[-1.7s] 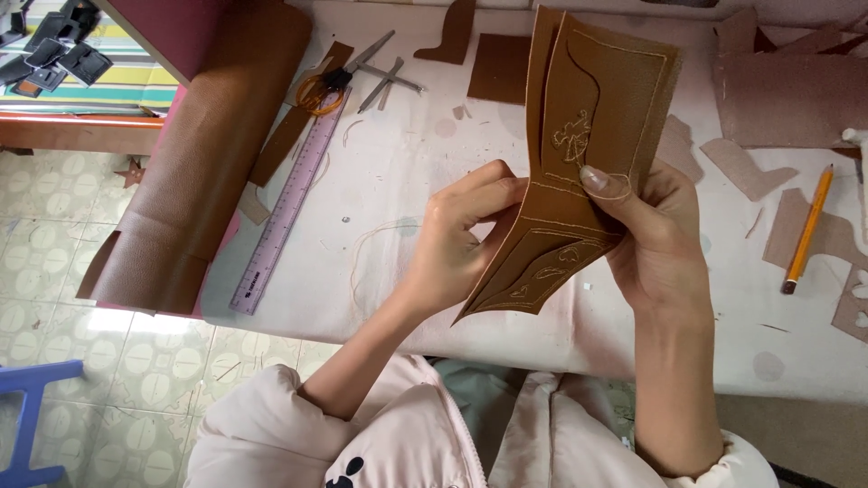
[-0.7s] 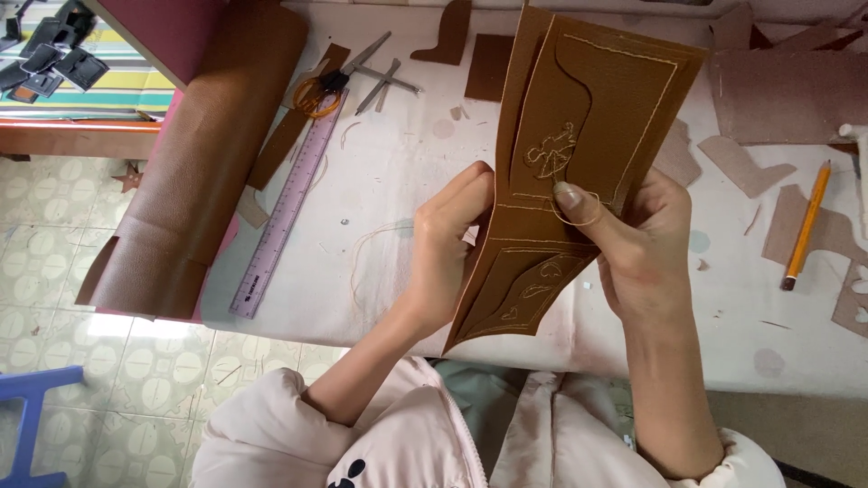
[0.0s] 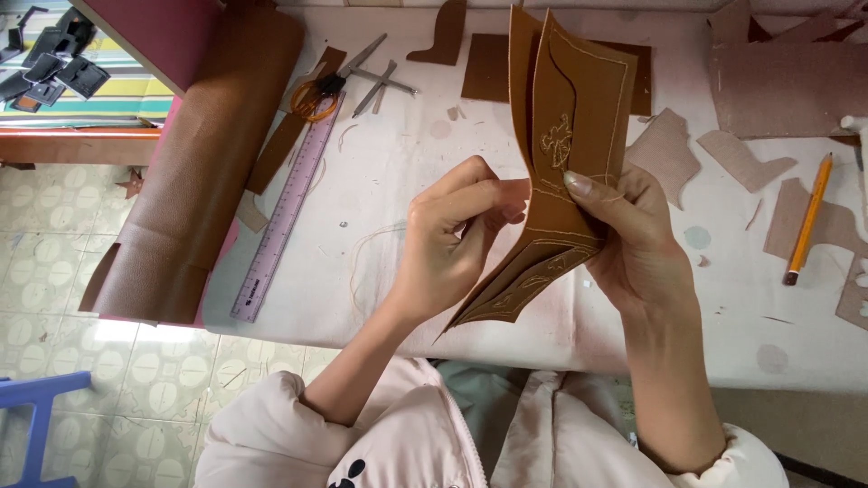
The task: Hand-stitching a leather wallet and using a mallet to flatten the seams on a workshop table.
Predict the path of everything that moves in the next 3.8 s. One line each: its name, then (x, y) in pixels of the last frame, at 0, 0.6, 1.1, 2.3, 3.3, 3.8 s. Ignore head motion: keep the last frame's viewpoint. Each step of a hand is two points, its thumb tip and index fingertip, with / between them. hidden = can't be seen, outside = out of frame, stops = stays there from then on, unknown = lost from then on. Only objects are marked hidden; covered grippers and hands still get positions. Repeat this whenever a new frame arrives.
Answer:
brown stitched leather wallet: (567, 190) (558, 189) (557, 177) (696, 107) (671, 229) (611, 204)
sewing needle with tan thread: (523, 213) hidden hidden (43, 239) (430, 202) (546, 213)
left hand: (511, 192)/(532, 213) (510, 193)/(519, 217) (469, 183)/(495, 169) outside/(7, 302) (447, 171)/(473, 148) (552, 215)/(548, 219)
right hand: (566, 185)/(563, 168) (560, 181)/(573, 170) (563, 177)/(572, 168) (689, 122)/(720, 139) (638, 170)/(620, 173) (575, 183)/(569, 198)

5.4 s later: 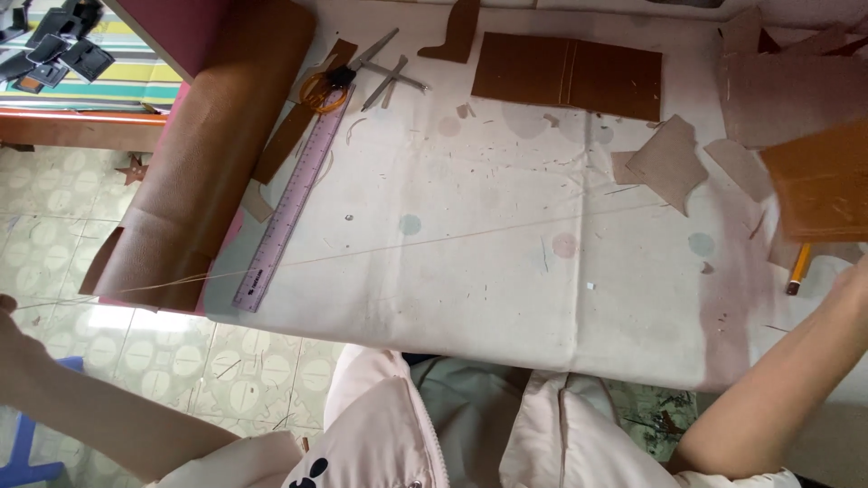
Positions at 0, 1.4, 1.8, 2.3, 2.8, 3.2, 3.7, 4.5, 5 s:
brown stitched leather wallet: (821, 183) (526, 182) (530, 182) (531, 182) (531, 179) (531, 183) (531, 185) (595, 137) (596, 145)
sewing needle with tan thread: (19, 306) hidden hidden hidden hidden hidden hidden (537, 195) (537, 189)
left hand: (42, 235)/(45, 188) (490, 137)/(463, 185) (504, 140)/(472, 186) (530, 169)/(505, 185) (530, 166)/(513, 176) (527, 173)/(514, 172) (525, 178)/(516, 168) (529, 213)/(530, 215) (527, 205)/(524, 211)
right hand: outside (528, 203)/(515, 210) (531, 218)/(520, 204) (527, 214)/(519, 190) (539, 203)/(522, 194) (534, 211)/(518, 197) (530, 217)/(519, 200) (580, 178)/(631, 226) (577, 181)/(646, 236)

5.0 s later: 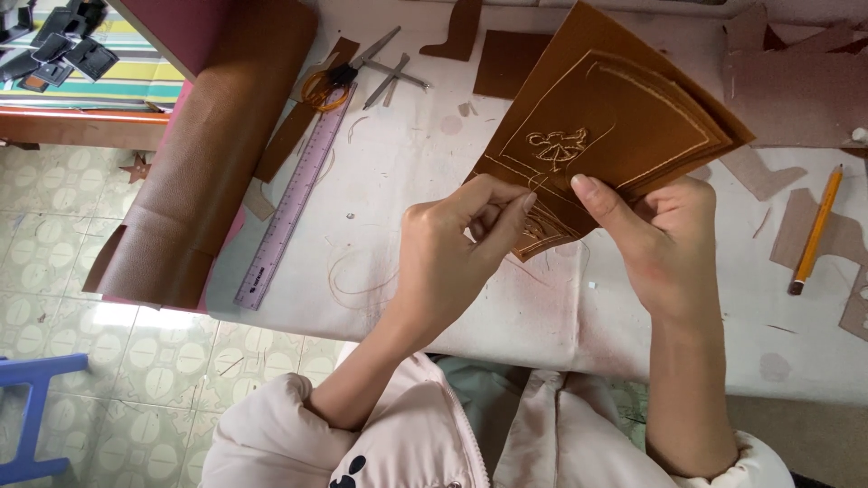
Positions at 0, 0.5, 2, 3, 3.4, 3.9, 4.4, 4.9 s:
brown stitched leather wallet: (597, 142) (521, 211) (627, 211) (778, 186) (670, 180) (715, 235) (711, 209) (678, 174)
sewing needle with tan thread: (537, 187) hidden (392, 147) hidden hidden (612, 223) (612, 224) (605, 206)
left hand: (527, 203)/(524, 209) (494, 219)/(485, 239) (366, 99)/(353, 84) (60, 180)/(37, 143) (485, 166)/(501, 162) (593, 216)/(620, 228) (592, 210)/(611, 210) (569, 203)/(601, 203)
right hand: (578, 179)/(647, 235) (574, 234)/(536, 182) (695, 230)/(610, 184) (841, 156)/(842, 156) (659, 187)/(650, 159) (631, 195)/(629, 182) (636, 182)/(623, 184) (631, 175)/(624, 192)

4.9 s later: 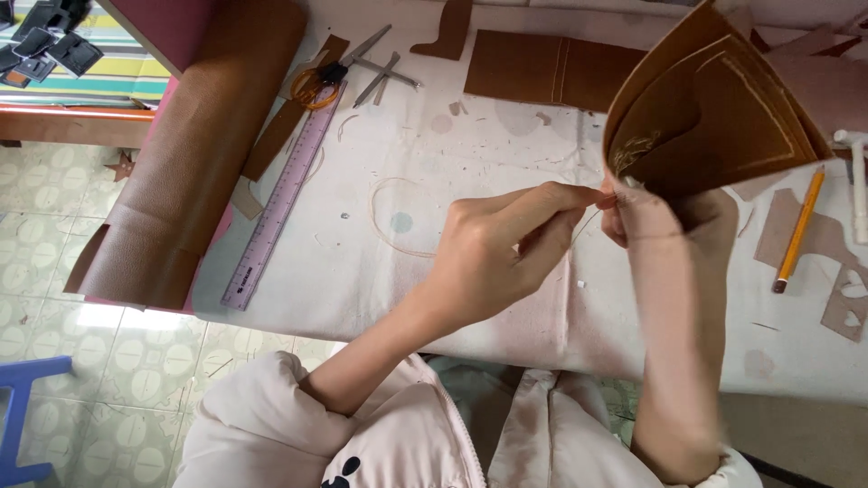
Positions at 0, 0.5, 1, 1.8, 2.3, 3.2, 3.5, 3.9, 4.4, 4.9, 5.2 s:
brown stitched leather wallet: (671, 176) (604, 189) (593, 184) (580, 171) (646, 147) (689, 232) (635, 212) (649, 186) (590, 162) (596, 152) (621, 146)
sewing needle with tan thread: (599, 207) (570, 219) (570, 216) (570, 210) hidden hidden (561, 194) (554, 181) (452, 125) (549, 217) (506, 290)
left hand: (564, 204)/(596, 205) (559, 218)/(567, 219) (531, 226)/(547, 209) (552, 191)/(565, 202) (47, 251)/(120, 263) (548, 222)/(544, 204) (587, 215)/(584, 204) (553, 186)/(550, 197) (473, 136)/(479, 142) (560, 221)/(561, 223) (536, 324)/(531, 322)
right hand: (625, 176)/(618, 194) (601, 201)/(615, 204) (605, 197)/(608, 189) (564, 205)/(574, 214) (653, 150)/(668, 208) (723, 225)/(683, 183) (609, 198)/(627, 196) (609, 190)/(603, 185) (589, 174)/(594, 165) (573, 194)/(592, 187) (605, 168)/(635, 217)

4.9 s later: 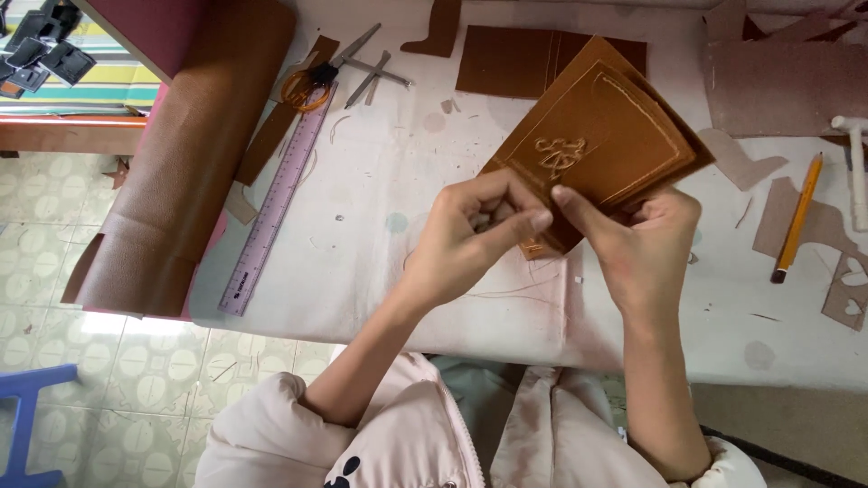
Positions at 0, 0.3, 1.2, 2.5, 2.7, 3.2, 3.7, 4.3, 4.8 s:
brown stitched leather wallet: (583, 149) (608, 142) (547, 162) (534, 188) (530, 191) (524, 188) (537, 184) (567, 154) (566, 155)
sewing needle with tan thread: (536, 217) (491, 292) hidden hidden hidden hidden hidden (524, 207) (520, 204)
left hand: (547, 221)/(548, 222) (520, 327)/(517, 324) (537, 157)/(527, 163) (494, 132)/(460, 193) (484, 126)/(435, 184) (489, 110)/(424, 164) (406, 139)/(413, 115) (500, 224)/(502, 240) (498, 219)/(497, 239)
right hand: (562, 192)/(580, 185) (593, 165)/(624, 214) (567, 178)/(565, 201) (531, 240)/(534, 212) (533, 242)/(541, 233) (527, 226)/(522, 200) (543, 204)/(547, 188) (554, 198)/(564, 200) (552, 200)/(575, 220)

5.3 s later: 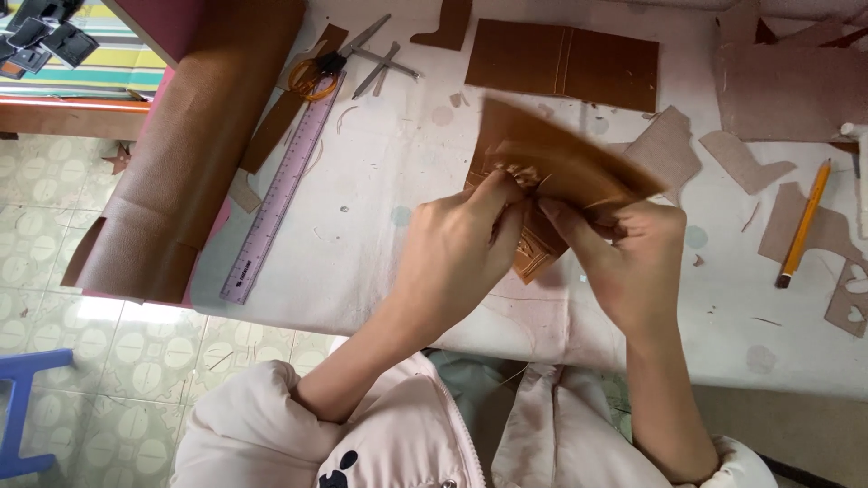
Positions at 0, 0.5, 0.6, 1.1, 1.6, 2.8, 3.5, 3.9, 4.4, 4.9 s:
brown stitched leather wallet: (556, 174) (542, 200) (534, 202) (625, 237) (707, 147) (717, 195) (662, 189) (604, 175) (587, 183) (551, 197)
sewing needle with tan thread: (532, 191) (465, 171) (452, 167) (381, 146) (105, 153) (608, 217) (596, 197) hidden hidden hidden
left hand: (518, 204)/(512, 202) (504, 194)/(527, 190) (507, 195)/(522, 194) (351, 72)/(358, 76) (13, 84)/(35, 99) (593, 209)/(601, 205) (575, 200)/(581, 197) (551, 200)/(560, 200) (525, 212)/(542, 197) (489, 190)/(507, 157)
right hand: (555, 200)/(577, 223) (552, 197)/(556, 180) (552, 195)/(555, 181) (645, 213)/(591, 175) (723, 144)/(749, 96) (627, 179)/(622, 175) (610, 161)/(603, 182) (594, 183)/(601, 175) (594, 188)/(602, 188) (572, 191)/(581, 219)

